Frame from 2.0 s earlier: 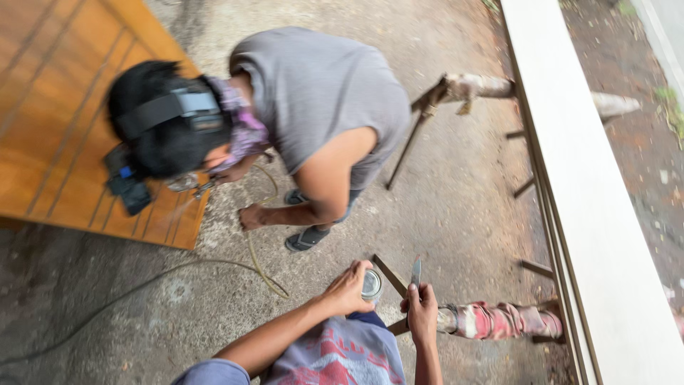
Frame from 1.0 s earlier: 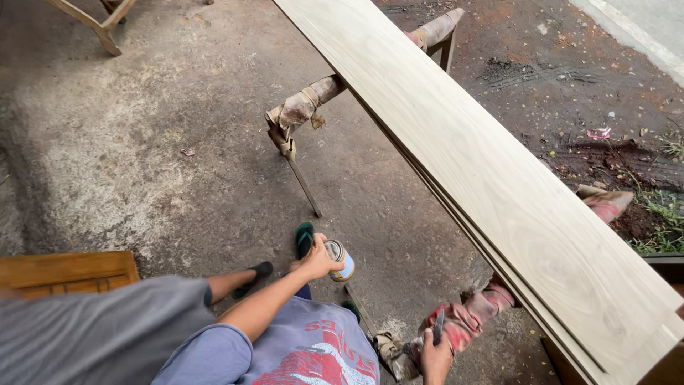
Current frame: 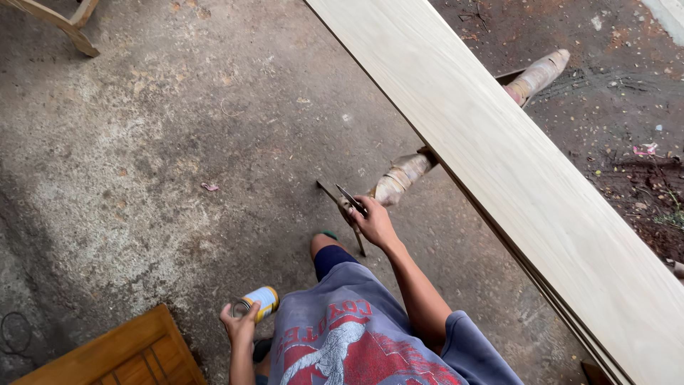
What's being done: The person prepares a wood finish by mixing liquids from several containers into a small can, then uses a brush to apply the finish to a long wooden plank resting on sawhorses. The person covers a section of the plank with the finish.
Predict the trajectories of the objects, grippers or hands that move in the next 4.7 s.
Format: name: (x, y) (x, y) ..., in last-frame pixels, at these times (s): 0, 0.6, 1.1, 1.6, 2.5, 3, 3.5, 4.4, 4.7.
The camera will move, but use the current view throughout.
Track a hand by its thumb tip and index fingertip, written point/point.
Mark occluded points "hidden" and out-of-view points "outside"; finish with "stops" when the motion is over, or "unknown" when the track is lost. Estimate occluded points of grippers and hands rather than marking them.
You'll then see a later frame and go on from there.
small tin with yellow and blue label: (256, 304) (188, 212) (220, 84) outside outside outside outside hidden hidden
small knife: (352, 200) (389, 94) (365, 92) (339, 74) outside outside outside hidden hidden
left hand: (259, 300)/(226, 303) (196, 201)/(163, 197) (225, 84)/(203, 59) outside outside outside outside (155, 0)/(170, 33) outside
right hand: (353, 211)/(356, 198) (384, 105)/(407, 88) (359, 99)/(383, 85) (333, 83)/(356, 67) outside outside outside unknown

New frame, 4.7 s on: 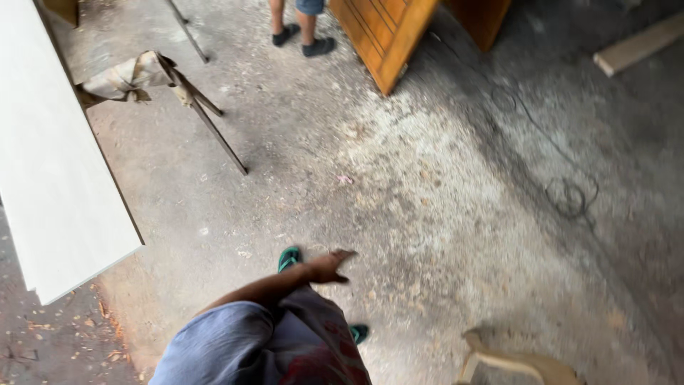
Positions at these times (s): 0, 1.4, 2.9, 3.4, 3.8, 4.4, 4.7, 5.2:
left hand: (348, 282)/(356, 248) outside outside outside outside outside outside outside
right hand: (462, 339)/(489, 343) outside outside outside outside outside outside outside

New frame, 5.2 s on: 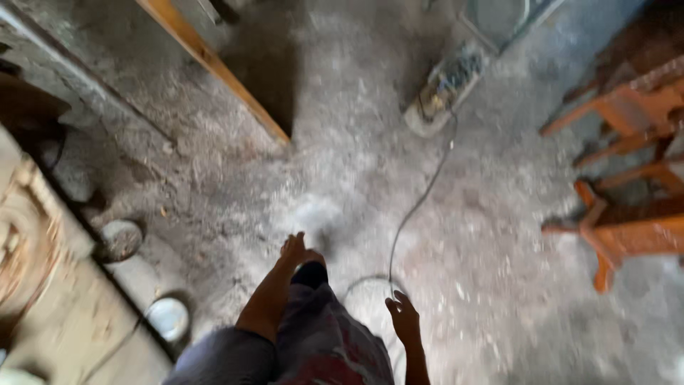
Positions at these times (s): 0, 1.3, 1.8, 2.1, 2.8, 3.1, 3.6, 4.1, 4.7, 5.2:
left hand: (317, 245)/(305, 222) (240, 36)/(228, 48) outside outside outside outside outside outside outside outside
right hand: (385, 292)/(395, 282) outside outside outside outside outside outside outside outside outside

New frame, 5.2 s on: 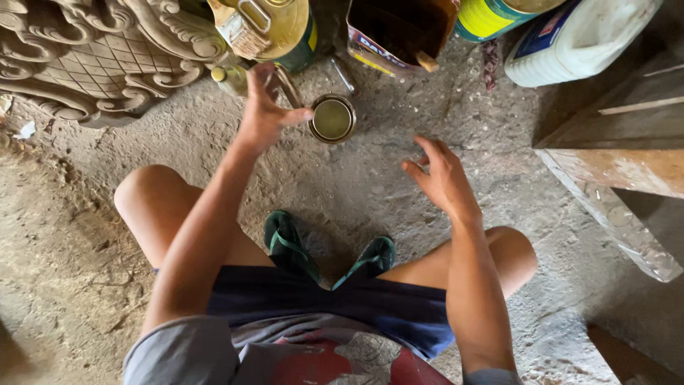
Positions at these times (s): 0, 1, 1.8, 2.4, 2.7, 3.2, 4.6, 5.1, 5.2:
round gold can lid: (286, 88) (318, 101) (347, 118) (337, 118) (331, 118) stops
white plastic jug with blue label: (577, 43) (577, 43) (567, 45) (486, 157) (456, 171) (407, 173) (400, 170) stops
green jug cap: outside outside outside (495, 107) hidden hidden (325, 100) hidden hidden
left hand: (314, 118)/(273, 60) (333, 135)/(304, 67) (349, 132)/(348, 94) (368, 128)/(370, 82) (407, 147)/(450, 132) (387, 164)/(384, 142) (324, 86)/(332, 86) (330, 108)/(339, 93) (337, 102)/(341, 97)
right hand: (404, 165)/(416, 136) (393, 162)/(405, 135) (597, 32)/(605, 39) (525, 146)/(528, 141) (475, 166)/(485, 151) (409, 174)/(414, 165) stops

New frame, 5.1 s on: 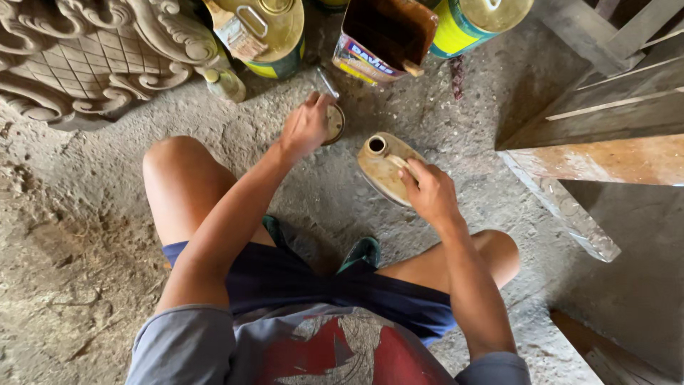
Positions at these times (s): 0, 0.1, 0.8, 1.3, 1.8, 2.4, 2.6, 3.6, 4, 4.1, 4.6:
round gold can lid: (330, 123) (330, 123) (330, 108) (274, 55) (252, 41) (252, 41) (255, 42) (419, 100) (441, 107) (433, 110) (368, 103)
white plastic jug with blue label: (391, 168) (391, 167) (393, 173) (398, 167) (410, 162) (410, 163) (411, 163) (458, 128) (457, 111) (453, 107) (456, 112)
left hand: (323, 113)/(331, 100) (329, 109)/(333, 104) (335, 137)/(318, 78) (304, 97)/(255, 19) (290, 80)/(239, 17) (289, 79)/(244, 28) (291, 80)/(248, 31) (411, 140)/(417, 55) (427, 144)/(440, 67) (418, 147)/(429, 71) (364, 117)/(360, 102)
right hand: (401, 172)/(408, 161) (400, 171)/(407, 161) (380, 160)/(390, 159) (349, 134)/(366, 132) (348, 130)/(366, 123) (347, 133)/(364, 123) (349, 133)/(365, 123) (475, 131)/(482, 123) (487, 120)/(495, 110) (486, 118)/(495, 106) (415, 150)/(424, 141)

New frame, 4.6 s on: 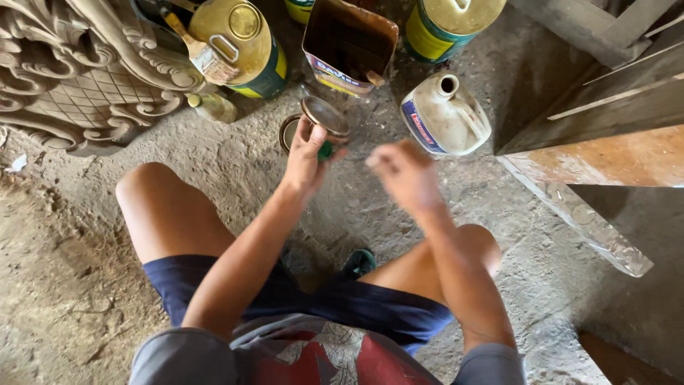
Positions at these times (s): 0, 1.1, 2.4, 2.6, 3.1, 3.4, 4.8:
round gold can lid: (325, 115) (178, 95) (299, 150) (342, 167) (366, 182) (350, 185) (442, 98)
white plastic jug with blue label: (446, 115) (446, 115) (452, 127) (458, 133) (491, 139) stops
green jug cap: (325, 151) (447, 87) (470, 95) (474, 107) (521, 111) (537, 106) (537, 106)
left hand: (323, 129)/(326, 115) (184, 104)/(169, 85) (313, 179)/(290, 120) (349, 194)/(343, 142) (363, 190)/(363, 168) (349, 198)/(347, 170) (439, 135)/(430, 67)
right hand: (375, 159)/(382, 149) (439, 99)/(446, 75) (484, 137)/(495, 130) (488, 143)/(502, 137) (515, 158)/(533, 151) (486, 115)/(516, 96) (480, 79)/(493, 30)

